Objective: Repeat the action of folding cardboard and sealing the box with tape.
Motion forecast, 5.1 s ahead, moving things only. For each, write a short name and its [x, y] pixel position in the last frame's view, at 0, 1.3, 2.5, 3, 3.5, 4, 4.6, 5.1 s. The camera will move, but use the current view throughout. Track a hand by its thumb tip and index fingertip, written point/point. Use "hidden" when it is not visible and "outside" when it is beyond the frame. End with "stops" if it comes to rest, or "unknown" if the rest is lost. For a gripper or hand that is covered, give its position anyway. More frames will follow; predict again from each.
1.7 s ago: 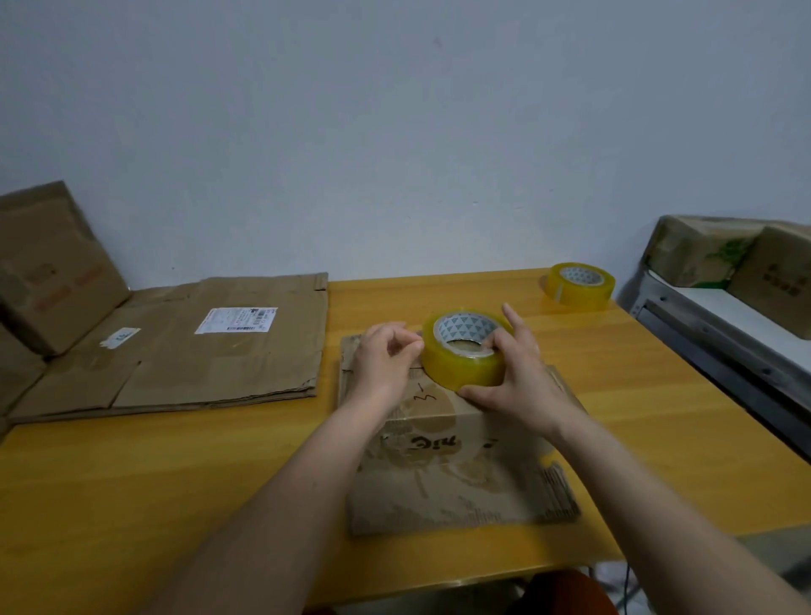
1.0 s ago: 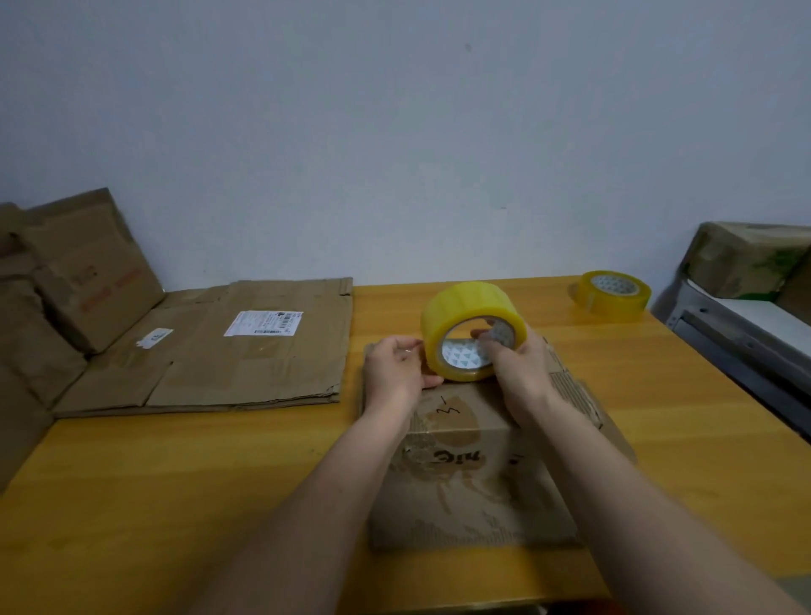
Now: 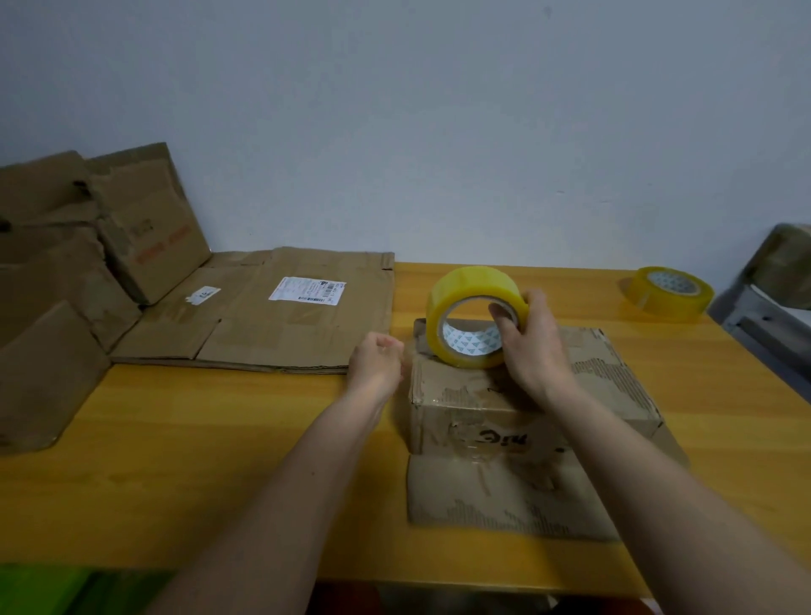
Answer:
yellow packing tape roll: [476, 317] [543, 320] [600, 323] [649, 324] [635, 330] [729, 375] [664, 438] [554, 436]
small cardboard box marked 3 and 4: [526, 403] [526, 403] [526, 403] [526, 403] [536, 387] [539, 388] [539, 348] [509, 325]
left hand: [393, 342]/[400, 344] [492, 422]/[438, 324] [549, 426]/[473, 326] [554, 427]/[494, 326] [622, 429]/[552, 334] [620, 431]/[566, 332] [577, 399]/[595, 342] [501, 349]/[523, 314]
right hand: [494, 303]/[507, 303] [568, 324]/[571, 301] [614, 329]/[623, 321] [687, 313]/[691, 283] [656, 339]/[657, 336] [769, 382]/[769, 358] [677, 430]/[646, 413] [553, 384]/[537, 414]

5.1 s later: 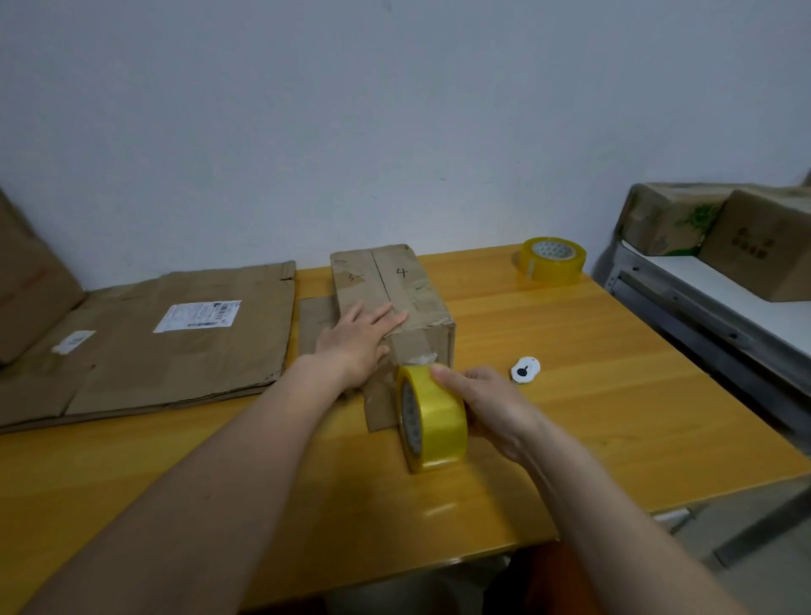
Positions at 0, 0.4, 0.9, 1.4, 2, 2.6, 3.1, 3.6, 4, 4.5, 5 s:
yellow packing tape roll: [431, 417] [430, 414] [428, 412] [430, 415] [431, 416] [429, 416] [428, 415] [433, 424] [431, 423] [436, 438] [378, 444]
small white box cutter: [525, 369] [525, 369] [519, 373] [427, 326] [423, 337] [453, 339] hidden hidden hidden hidden hidden
left hand: [388, 342]/[406, 304] [424, 347]/[402, 309] [425, 355]/[399, 305] [426, 355]/[399, 308] [414, 351]/[358, 318] [410, 356]/[355, 314] [413, 354]/[357, 310] [402, 367]/[347, 313] [390, 379]/[328, 317] [406, 387]/[357, 339] [368, 383]/[362, 390]
right hand: [423, 368]/[416, 399] [435, 376]/[444, 403] [527, 374]/[509, 364] [420, 336]/[409, 323] [416, 347]/[410, 339] [450, 345]/[442, 338] [430, 325]/[438, 298] [385, 333]/[401, 300] [423, 326]/[413, 300] [399, 378]/[401, 381] [411, 316]/[409, 290]

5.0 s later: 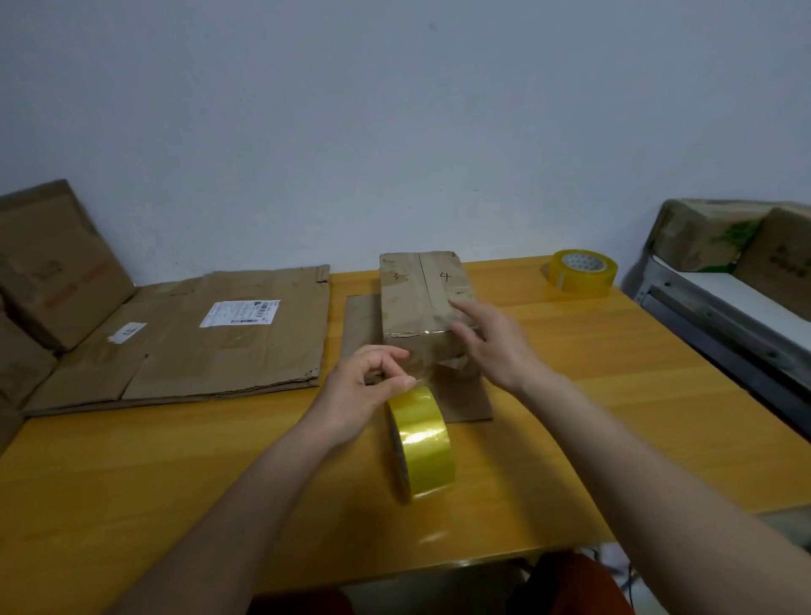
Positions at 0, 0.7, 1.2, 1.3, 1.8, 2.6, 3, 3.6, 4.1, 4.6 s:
yellow packing tape roll: [421, 440] [341, 330] [348, 335] [348, 336] [347, 333] [342, 325] [345, 323] [344, 331] [336, 335] [364, 362]
small cardboard box marked 3 and 4: [428, 313] [425, 342] [437, 346] [437, 346] [437, 334] stops
left hand: [411, 381]/[406, 387] [325, 294]/[328, 294] [414, 348]/[361, 314] [418, 347]/[360, 311] [419, 335]/[358, 302] [417, 330]/[363, 291] [419, 332]/[366, 294] [379, 335]/[355, 295] [355, 324]/[335, 301] [327, 300]/[324, 302]
right hand: [452, 319]/[449, 295] [435, 368]/[425, 345] [440, 386]/[437, 338] [450, 391]/[438, 342] [437, 341]/[434, 321] [423, 287]/[435, 276] [407, 269]/[430, 278] [407, 377]/[423, 332] [428, 401]/[398, 346] [396, 335]/[392, 297]

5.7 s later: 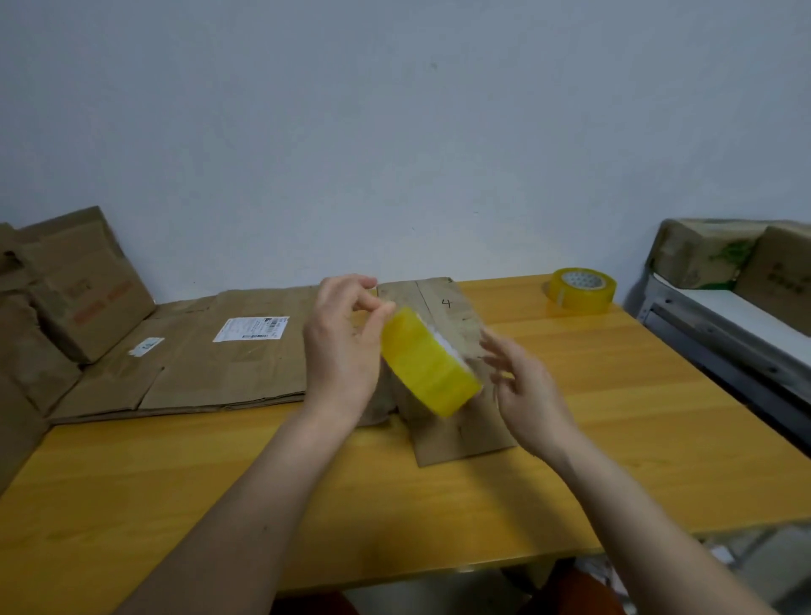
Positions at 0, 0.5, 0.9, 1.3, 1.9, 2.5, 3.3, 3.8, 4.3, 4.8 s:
yellow packing tape roll: [430, 361] [501, 364] [548, 378] [560, 336] [540, 336] [532, 348] [507, 393] [464, 419] [471, 432] [466, 435]
small cardboard box marked 3 and 4: [437, 342] [437, 342] [437, 342] [437, 342] [437, 342] [428, 341] [461, 327] [470, 336] [480, 336] [481, 336]
left hand: [385, 304]/[380, 315] [426, 344]/[429, 357] [399, 364]/[400, 391] [384, 347]/[391, 375] [386, 354]/[397, 378] [379, 375]/[394, 393] [424, 374]/[453, 340] [462, 344]/[425, 347] [466, 376]/[429, 333] [465, 381]/[427, 326]
right hand: [496, 383]/[474, 325] [496, 359]/[493, 347] [557, 401]/[550, 379] [587, 341]/[581, 315] [566, 334]/[554, 332] [549, 345]/[547, 342] [509, 406]/[518, 385] [458, 403]/[443, 412] [480, 382]/[471, 429] [541, 403]/[546, 393]

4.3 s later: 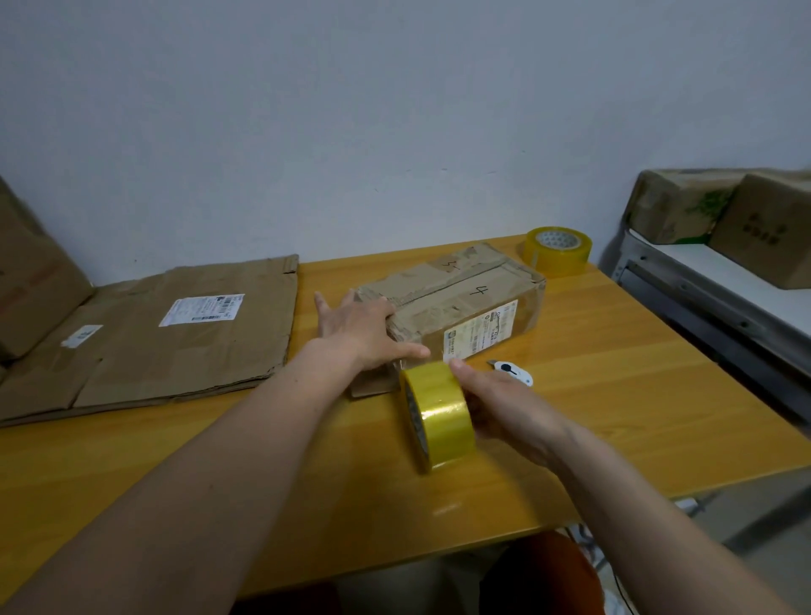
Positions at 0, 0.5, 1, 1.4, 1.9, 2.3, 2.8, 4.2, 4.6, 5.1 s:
yellow packing tape roll: [436, 413] [436, 413] [418, 425] [418, 434] [420, 434] [419, 430] [414, 424] [274, 364] [304, 337] [333, 315]
small cardboard box marked 3 and 4: [446, 308] [447, 308] [465, 318] [464, 322] [464, 322] [464, 322] [462, 321] [420, 331] [430, 344] [419, 333]
small white box cutter: [513, 373] [515, 370] [455, 314] [420, 327] [417, 363] [481, 394] hidden [527, 405] stops
left hand: [432, 351]/[394, 306] [432, 356]/[391, 298] [411, 368]/[394, 306] [404, 368]/[360, 359] [391, 384]/[378, 367] [390, 382]/[363, 361] [399, 369]/[400, 369] [261, 331]/[260, 341] [272, 301]/[279, 306] [331, 303]/[341, 306]
right hand: [444, 360]/[437, 409] [513, 374]/[519, 362] [452, 317]/[457, 327] [412, 333]/[405, 328] [421, 360]/[408, 341] [484, 386]/[478, 392] [403, 346]/[399, 320] [400, 366]/[393, 360] [431, 309]/[438, 350] [421, 349]/[407, 346]

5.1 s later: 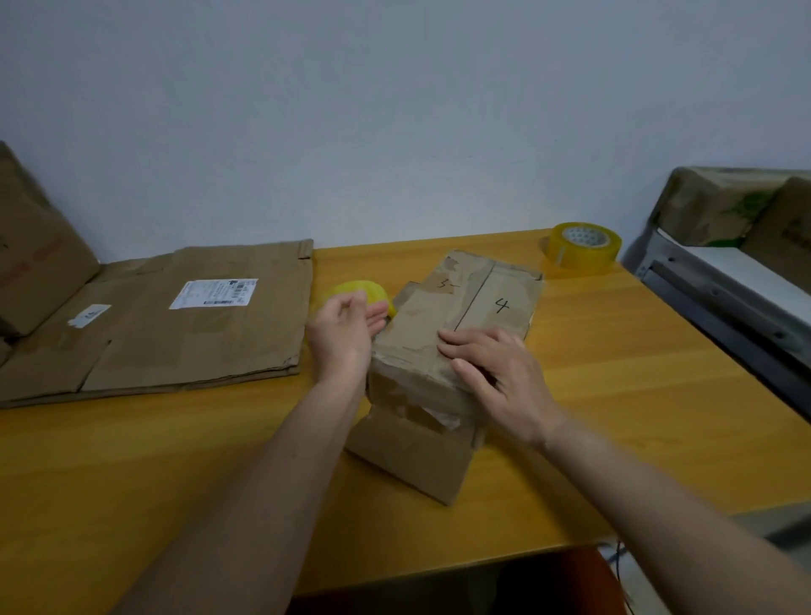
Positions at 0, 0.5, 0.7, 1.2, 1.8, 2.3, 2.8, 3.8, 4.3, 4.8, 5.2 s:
yellow packing tape roll: [357, 308] [355, 322] [353, 325] [343, 327] [325, 326] [317, 342] [353, 396] [457, 422] [445, 401] [443, 485] [440, 471]
small cardboard box marked 3 and 4: [456, 335] [455, 331] [451, 332] [449, 340] [443, 326] [437, 333] [404, 319] [428, 303] [426, 304] [421, 318] [476, 336]
left hand: [355, 295]/[366, 299] [363, 317]/[376, 313] [365, 326]/[373, 316] [337, 326]/[347, 315] [301, 321]/[307, 315] [285, 324]/[286, 328] [335, 334]/[332, 345] [439, 366]/[440, 384] [442, 372]/[440, 388] [448, 421]/[444, 433] [421, 396]/[418, 411]
right hand: [455, 352]/[436, 345] [453, 380]/[446, 341] [425, 386]/[442, 333] [373, 357]/[405, 313] [360, 363]/[377, 335] [378, 333]/[388, 288] [507, 366]/[505, 339] [509, 276]/[513, 273] [496, 273]/[503, 281] [467, 298]/[502, 291] [488, 333]/[525, 312]

